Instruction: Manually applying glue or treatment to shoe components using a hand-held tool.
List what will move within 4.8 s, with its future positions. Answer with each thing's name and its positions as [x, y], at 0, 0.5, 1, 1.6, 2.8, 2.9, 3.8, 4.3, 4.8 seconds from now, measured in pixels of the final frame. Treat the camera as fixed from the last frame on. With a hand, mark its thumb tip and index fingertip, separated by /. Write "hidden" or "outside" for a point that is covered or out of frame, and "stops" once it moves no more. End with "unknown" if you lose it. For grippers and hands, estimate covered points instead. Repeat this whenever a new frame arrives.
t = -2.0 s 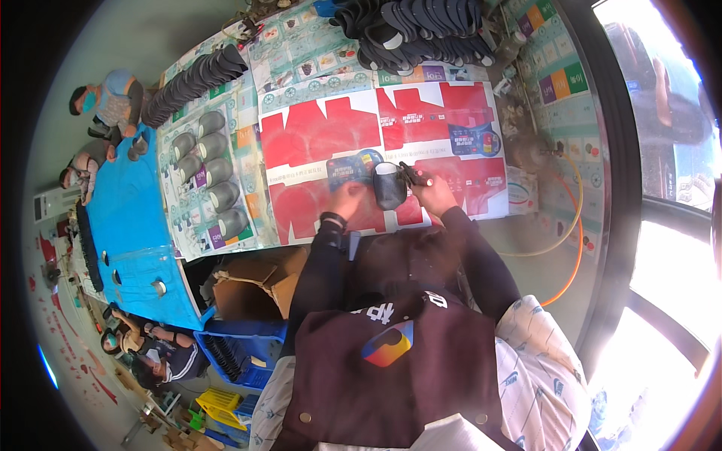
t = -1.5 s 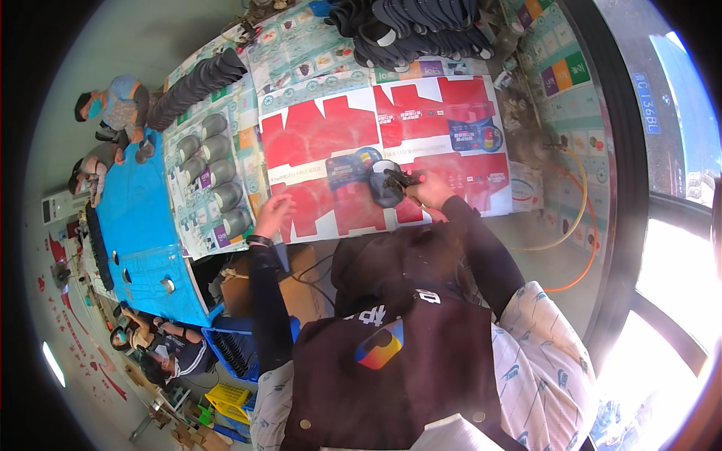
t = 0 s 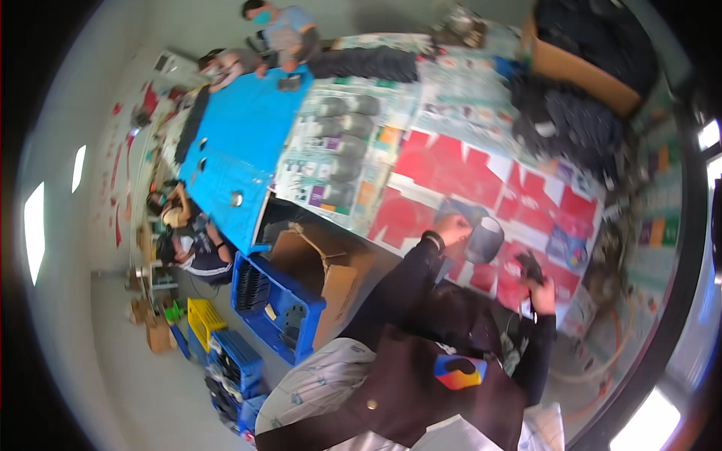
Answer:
black spray gun: [530, 268] [517, 256] [501, 249] [495, 309] [507, 280] [508, 266] [455, 251] [432, 229] [441, 227]
black shoe toe piece with white tip: [484, 239] [314, 151] stops
black shoe toe piece with white tip: hidden hidden hidden hidden [451, 182] [419, 208] [421, 223] stops
left hand: [470, 226]/[467, 228] [309, 164]/[309, 163] [324, 157]/[329, 159] [546, 114]/[551, 103] [447, 177]/[447, 174] [416, 201]/[410, 200] [423, 223]/[419, 218] [423, 224]/[425, 223] [422, 223]/[424, 222]
right hand: [526, 279]/[526, 271] [514, 267]/[514, 258] [490, 257]/[495, 250] [485, 317]/[494, 308] [498, 288]/[511, 283] [501, 277]/[511, 270] [455, 263]/[461, 254] [433, 235]/[438, 233] [442, 232]/[447, 232]

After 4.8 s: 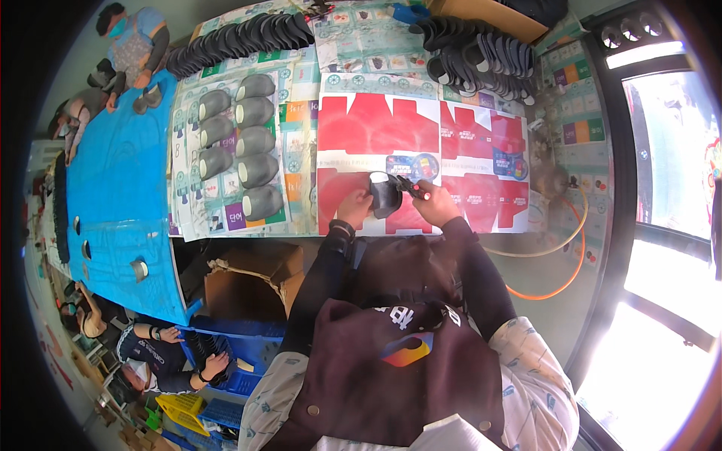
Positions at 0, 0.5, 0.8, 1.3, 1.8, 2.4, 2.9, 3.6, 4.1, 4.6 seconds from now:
black spray gun: [411, 188] [416, 201] [415, 201] [416, 205] [418, 196] [412, 199] [407, 185] [401, 193] [404, 199] [406, 208]
left hand: [370, 193]/[366, 191] [373, 193]/[371, 191] [368, 194]/[366, 191] [368, 194]/[366, 192] [377, 195]/[370, 192] [364, 194]/[358, 191] [323, 201]/[323, 199] [330, 201]/[332, 199] [342, 195]/[342, 194] [355, 193]/[351, 195]
right hand: [416, 193]/[417, 190] [424, 204]/[423, 196] [418, 201]/[418, 196] [419, 213]/[417, 205] [426, 203]/[425, 197] [414, 210]/[414, 205] [411, 193]/[411, 196] [410, 199]/[406, 196] [411, 202]/[405, 194] [411, 211]/[407, 203]

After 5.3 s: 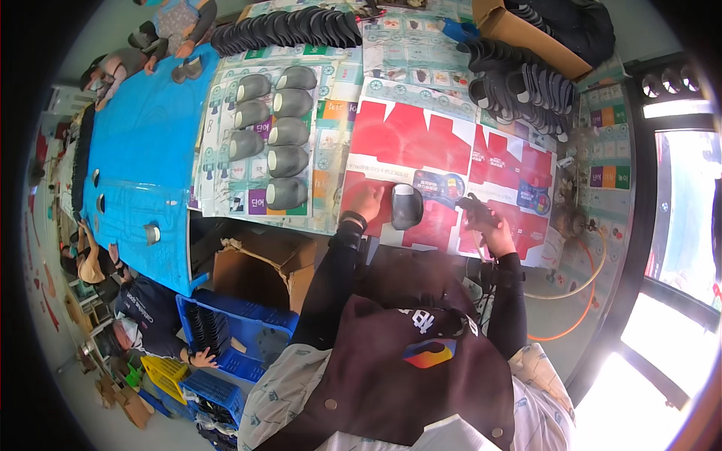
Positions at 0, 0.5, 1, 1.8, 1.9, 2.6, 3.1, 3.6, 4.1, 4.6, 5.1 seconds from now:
black spray gun: [476, 210] [490, 218] [497, 213] [492, 226] [491, 225] [532, 256] [525, 221] [455, 211] [415, 195] [414, 199] [419, 204]
black shoe toe piece with white tip: [406, 206] [420, 210] [259, 171] [244, 167] stops
black shoe toe piece with white tip: hidden hidden hidden hidden hidden hidden [400, 217] [389, 190] stops
left hand: [382, 182]/[375, 191] [419, 207]/[413, 206] [246, 187]/[238, 182] [260, 181]/[253, 185] [280, 167]/[275, 165] [526, 74]/[529, 71] [355, 218]/[349, 214] [368, 187]/[363, 177] [379, 189]/[376, 187] stops
right hand: [477, 223]/[474, 215] [487, 228]/[486, 220] [496, 223]/[492, 216] [487, 236]/[486, 228] [491, 237]/[491, 231] [528, 263]/[529, 253] [522, 231]/[521, 220] [458, 225]/[457, 209] [419, 201]/[421, 199] [420, 201]/[421, 200] [423, 208]/[425, 203]

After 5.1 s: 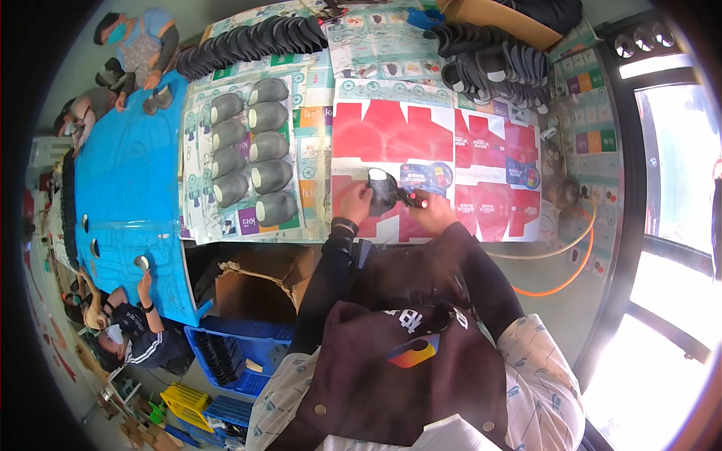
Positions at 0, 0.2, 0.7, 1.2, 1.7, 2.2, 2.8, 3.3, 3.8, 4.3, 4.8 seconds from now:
black spray gun: [410, 198] [414, 195] [412, 200] [414, 195] [409, 199] [405, 186] [403, 192] [402, 195] [406, 202] [456, 190] [444, 191]
black shoe toe piece with white tip: [381, 192] [381, 191] [380, 192] [383, 191] [380, 192] [380, 190] [380, 190] [380, 190] [378, 189] [341, 194] [235, 227]
left hand: [369, 187]/[365, 183] [367, 186]/[364, 183] [364, 185]/[364, 185] [367, 186]/[366, 184] [366, 186]/[361, 183] [338, 189]/[336, 188] [332, 190]/[332, 188] [336, 189]/[336, 190] [351, 188]/[348, 190] [325, 199]/[324, 198] [238, 240]/[234, 240]
right hand: [414, 201]/[416, 196] [416, 202]/[418, 196] [413, 207]/[411, 199] [419, 204]/[418, 198] [413, 211]/[411, 205] [401, 195]/[405, 196] [405, 199]/[402, 194] [405, 200]/[404, 195] [410, 207]/[407, 198] [455, 201]/[451, 195] [446, 203]/[440, 198]

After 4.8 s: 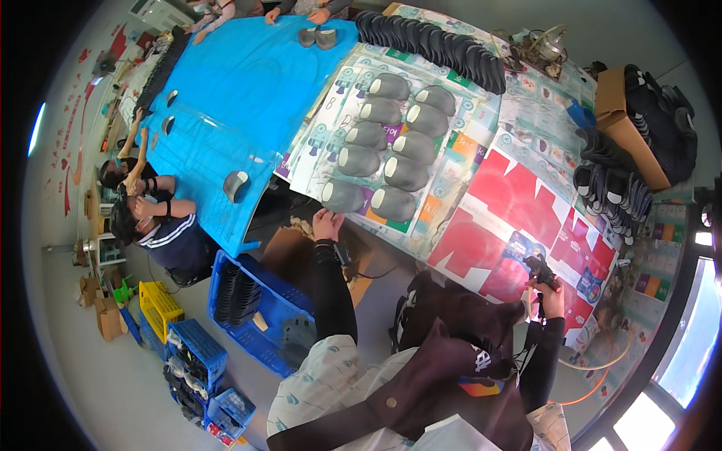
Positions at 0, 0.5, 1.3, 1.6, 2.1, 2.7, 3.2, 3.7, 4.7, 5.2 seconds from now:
black spray gun: [541, 272] [542, 287] [570, 329] [572, 337] [574, 335] [573, 320] [575, 333] [562, 311] [560, 308] [555, 313]
black shoe toe piece with white tip: hidden hidden hidden [640, 224] [649, 230] [504, 303] [549, 298] [549, 295] [556, 299] [555, 299]
left hand: [330, 208]/[326, 205] [354, 213]/[350, 207] [615, 197]/[621, 196] [619, 197]/[621, 196] [625, 185]/[628, 182] [453, 277]/[455, 263] [532, 273]/[531, 264] [518, 280]/[513, 269] [532, 282]/[526, 275] [531, 282]/[526, 275]
right hand: [539, 282]/[536, 275] [535, 298]/[539, 289] [566, 336]/[568, 328] [568, 344]/[570, 337] [571, 340]/[572, 334] [569, 329]/[571, 320] [569, 341]/[574, 332] [563, 318]/[562, 313] [562, 313]/[562, 308] [557, 319]/[557, 313]

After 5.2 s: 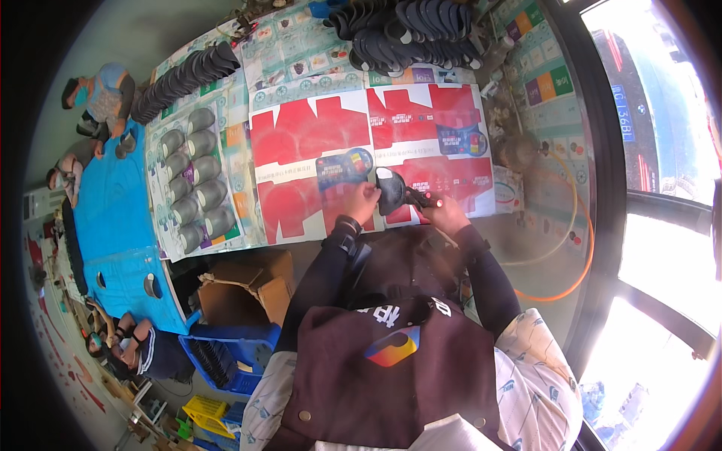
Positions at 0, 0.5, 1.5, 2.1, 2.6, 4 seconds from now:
black spray gun: [420, 200] [418, 197] [424, 194] [409, 187] [400, 183] [439, 173]
left hand: [379, 187]/[373, 185] [372, 187]/[369, 185] [387, 185]/[379, 185] [365, 187]/[357, 183] [317, 189]/[316, 191] [378, 191]/[370, 192]
right hand: [424, 204]/[426, 197] [419, 204]/[421, 199] [430, 199]/[430, 193] [409, 197]/[407, 192] [409, 192]/[406, 192] [442, 183]/[435, 177]

